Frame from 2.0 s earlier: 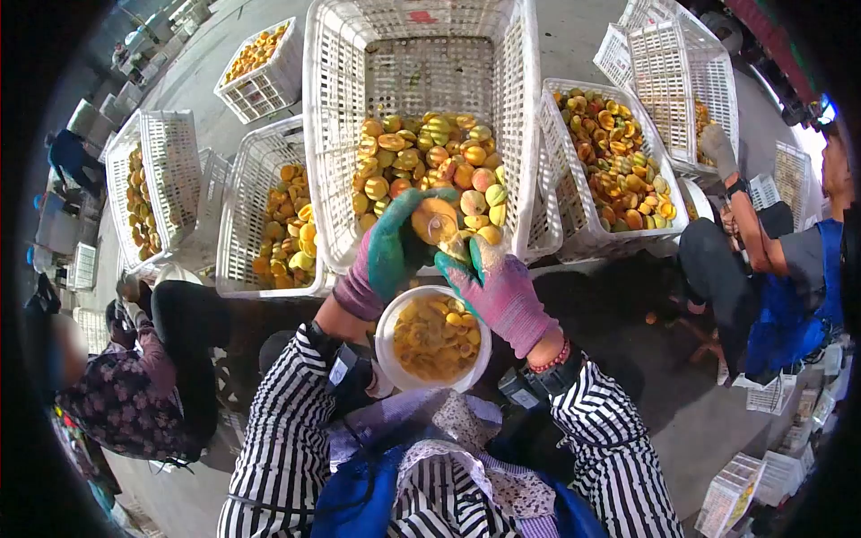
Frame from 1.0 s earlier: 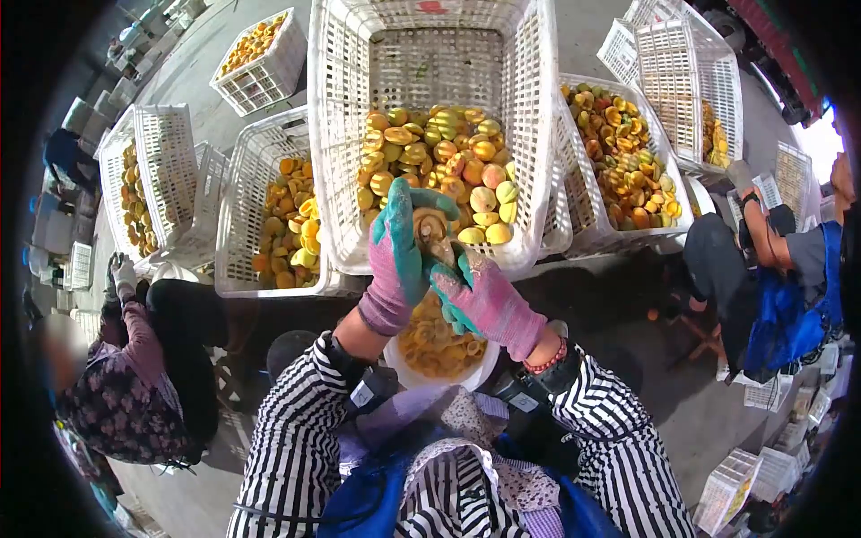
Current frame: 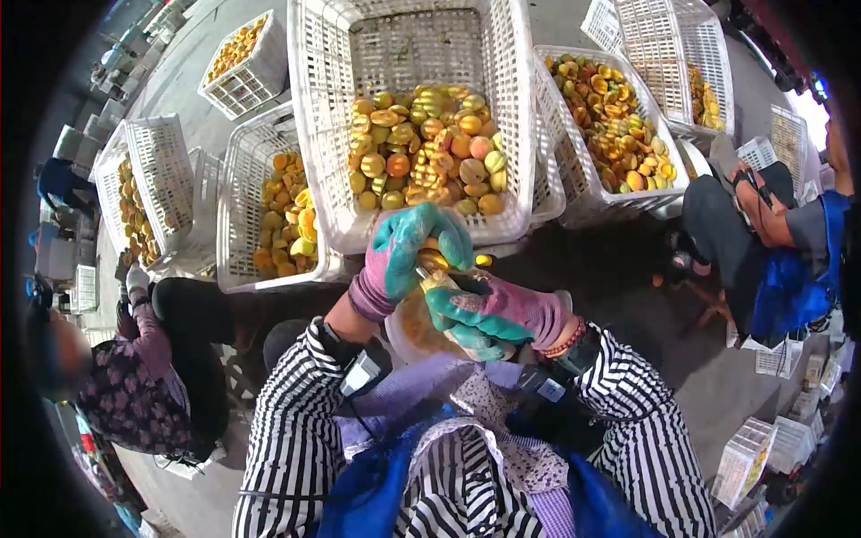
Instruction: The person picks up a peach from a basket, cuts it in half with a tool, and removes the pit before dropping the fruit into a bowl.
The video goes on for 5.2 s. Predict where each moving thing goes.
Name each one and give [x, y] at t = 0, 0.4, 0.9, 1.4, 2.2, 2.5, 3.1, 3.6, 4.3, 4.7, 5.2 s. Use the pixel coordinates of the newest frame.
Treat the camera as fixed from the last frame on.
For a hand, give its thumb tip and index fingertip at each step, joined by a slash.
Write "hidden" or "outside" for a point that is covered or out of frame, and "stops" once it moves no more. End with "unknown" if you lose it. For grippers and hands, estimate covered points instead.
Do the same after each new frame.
metal loop pitting tool: [433, 280] [435, 333] [468, 307] [482, 228] [456, 137] [420, 177] [421, 181] [412, 202] [431, 306] [468, 333] [468, 269]
orange peach half: [432, 257] [401, 269] hidden hidden hidden hidden hidden hidden hidden hidden hidden
yellow peach half: hidden hidden hidden hidden [387, 156] [394, 154] [401, 160] [397, 174] [440, 275] hidden hidden
left hand: [427, 225]/[446, 240] [390, 240]/[414, 257] [349, 164]/[344, 156] [389, 170]/[380, 146] [360, 140]/[385, 126] [362, 141]/[385, 127] [367, 138]/[415, 144] [364, 135]/[415, 162] [434, 240]/[453, 272] [355, 233]/[352, 228] [410, 201]/[395, 183]
right hand: [448, 302]/[426, 299] [443, 351]/[439, 356] [453, 336]/[473, 313] [471, 250]/[473, 241] [442, 166]/[450, 156] [410, 198]/[431, 184] [410, 200]/[426, 201] [399, 232]/[403, 213] [445, 319]/[423, 324] [454, 346]/[458, 353] [466, 286]/[465, 290]

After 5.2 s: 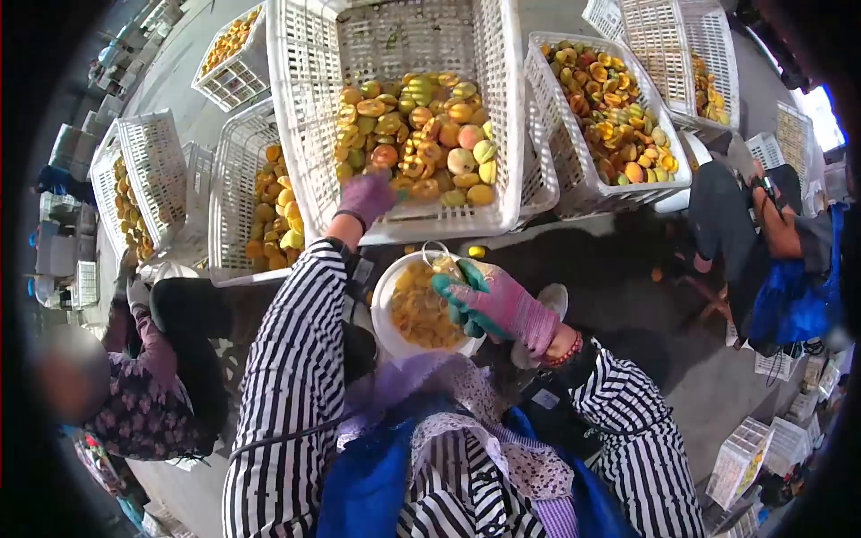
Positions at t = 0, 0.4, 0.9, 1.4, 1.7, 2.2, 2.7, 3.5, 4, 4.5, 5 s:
metal loop pitting tool: [445, 268] [458, 211] [421, 193] [408, 197] [388, 206] [390, 238] [405, 330] [441, 291] [478, 172] [427, 139] [441, 120]
blushed peach half: hidden [395, 155] [387, 169] [384, 173] [370, 179] [378, 207] [419, 296] hidden hidden hidden hidden
red-skinned peach half: [385, 156] [385, 156] [385, 156] [385, 156] [385, 156] [385, 156] [385, 156] [386, 153] [401, 138] [402, 167] [357, 161]
left hand: [397, 193]/[382, 175] [376, 137]/[408, 142] [372, 153]/[405, 145] [392, 161]/[397, 147] [353, 156]/[385, 161] [359, 179]/[403, 189] [408, 258]/[434, 291] [381, 155]/[377, 138] [384, 123]/[408, 129] [395, 157]/[409, 145] [318, 135]/[365, 132]
right hand: [442, 286]/[444, 289] [453, 239]/[455, 234] [410, 218]/[432, 220] [399, 214]/[404, 216] [382, 224]/[381, 249] [398, 252]/[378, 269] [423, 337]/[408, 361] [430, 307]/[434, 310] [451, 196]/[453, 182] [397, 193]/[429, 137] [416, 144]/[440, 122]

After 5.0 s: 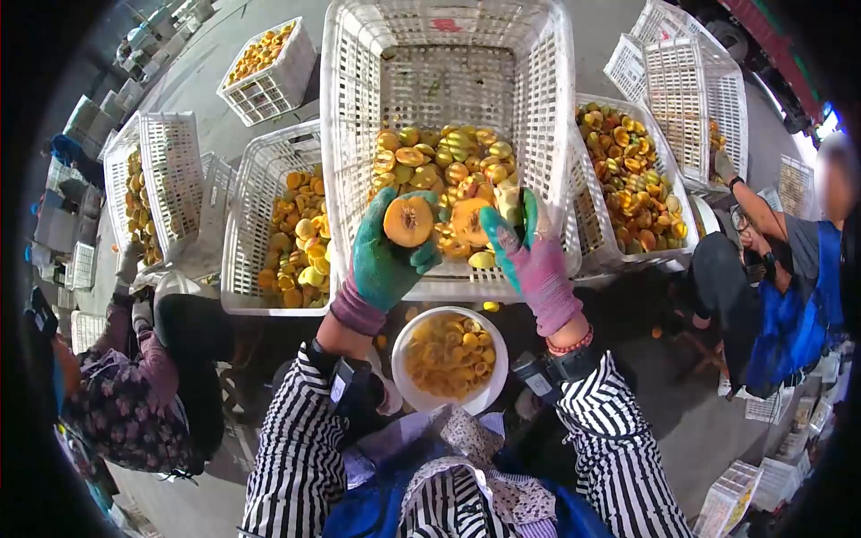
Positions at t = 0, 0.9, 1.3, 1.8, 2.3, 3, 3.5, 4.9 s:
metal loop pitting tool: [509, 202] [445, 262] [457, 274] [471, 282] [466, 353] [487, 358] [507, 318] [470, 260]
red-skinned peach half: [409, 221] [434, 244] [446, 255] [463, 262] [465, 328] hidden hidden hidden
pink-orange peach half: [471, 221] [478, 243] stops
left hand: [379, 192]/[429, 198] [430, 224]/[442, 226] [442, 226]/[452, 238] [475, 257]/[483, 239] [491, 313]/[484, 330] [367, 214]/[360, 200] [414, 211]/[409, 207] [464, 245]/[453, 205]
right hand: [485, 224]/[504, 201] [438, 294]/[455, 267] [452, 305]/[472, 276] [467, 312]/[458, 304] [477, 371]/[455, 363] [476, 381]/[491, 360] [485, 349]/[496, 317] [457, 291]/[454, 281]

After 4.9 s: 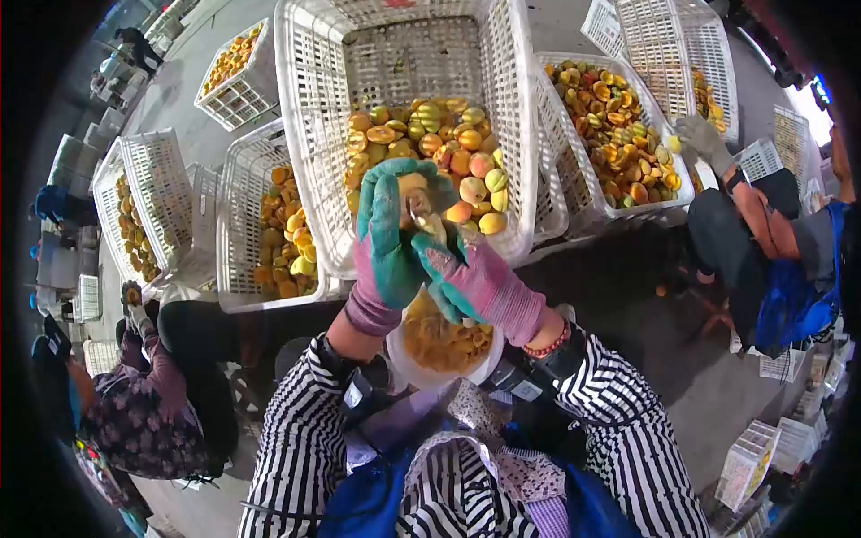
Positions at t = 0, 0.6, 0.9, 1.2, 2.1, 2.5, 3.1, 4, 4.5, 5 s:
metal loop pitting tool: [430, 226] [417, 245] [443, 227] [434, 225] [450, 263] [434, 317] [462, 345] [504, 239] [453, 237] [417, 252]
pink-orange peach half: [459, 211] [459, 211] [459, 211] [459, 211] [459, 211] [459, 211] [459, 211] [447, 198] [430, 219] [401, 225]
yellow peach half: [414, 199] [423, 199] [421, 199] [418, 204] [418, 234] [417, 304] hidden hidden hidden hidden
left hand: [422, 211]/[405, 172] [396, 198]/[422, 165] [372, 184]/[422, 164] [379, 197]/[422, 175] [387, 213]/[428, 213] [407, 281]/[429, 286] [304, 233]/[301, 204] [429, 165]/[465, 181] [431, 200]/[449, 189] [380, 198]/[418, 208]
right hand: [418, 258]/[418, 249] [413, 281]/[405, 254] [431, 258]/[435, 239] [420, 259]/[424, 237] [458, 278]/[432, 286] [424, 332]/[427, 341] [449, 372]/[464, 355] [497, 269]/[515, 243] [448, 263]/[466, 245] [420, 280]/[405, 269]

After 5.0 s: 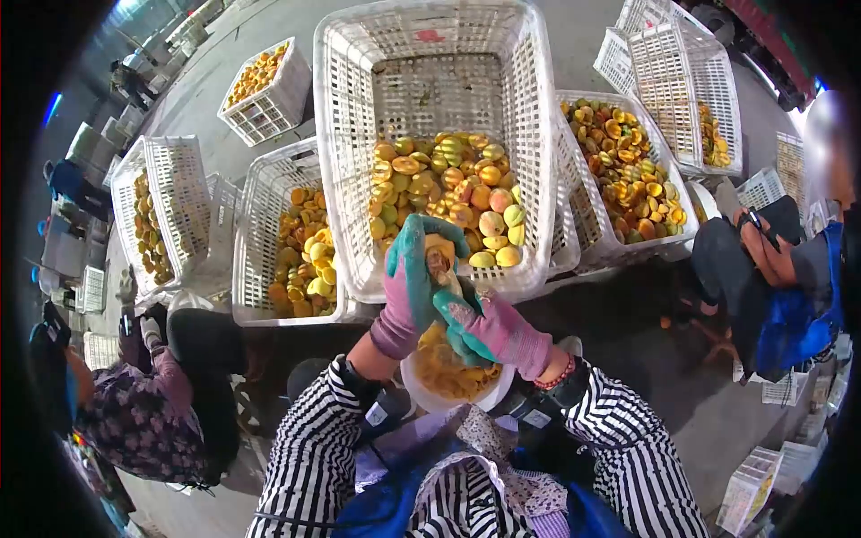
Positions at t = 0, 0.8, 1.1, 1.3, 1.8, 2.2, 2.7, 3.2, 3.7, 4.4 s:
metal loop pitting tool: [447, 280] [450, 353] [449, 349] [449, 340] [485, 349] [516, 323] [516, 271] [471, 270] [462, 288] [461, 358]
pink-orange peach half: [439, 254] [454, 322] [447, 301] [436, 276] hidden hidden hidden hidden hidden hidden
orange peach half: hidden hidden hidden hidden hidden hidden [490, 244] [463, 248] [455, 262] [467, 328]
left hand: [422, 228]/[451, 240] [440, 297]/[471, 314] [430, 278]/[459, 289] [420, 275]/[427, 260] [322, 224]/[321, 218] [465, 244]/[442, 232] [494, 257]/[492, 222] [434, 227]/[468, 227] [427, 240]/[462, 242] [462, 288]/[489, 320]
right hand: [449, 305]/[435, 296] [458, 356]/[462, 381] [455, 344]/[455, 375] [458, 349]/[456, 370] [473, 373]/[488, 356] [501, 350]/[514, 331] [512, 297]/[530, 272] [468, 299]/[476, 278] [472, 304]/[451, 312] [475, 369]/[469, 394]

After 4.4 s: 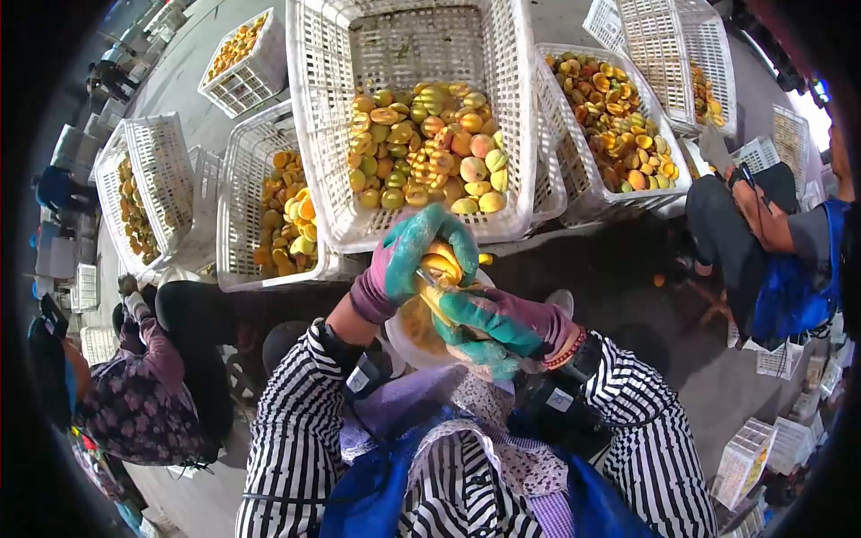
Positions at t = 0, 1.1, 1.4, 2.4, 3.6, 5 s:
metal loop pitting tool: [433, 293] [458, 276] [476, 210] [447, 206] [432, 295] [466, 193]
greenish-yellow peach half: hidden hidden hidden [430, 173] [444, 258] hidden
left hand: [431, 215]/[464, 253] [409, 185]/[395, 175] [424, 190]/[418, 178] [388, 148]/[442, 153] [435, 222]/[462, 250] [382, 127]/[428, 131]
right hand: [448, 303]/[445, 335] [439, 307]/[452, 276] [470, 243]/[487, 229] [439, 242]/[447, 218] [449, 314]/[434, 330] [466, 220]/[481, 202]

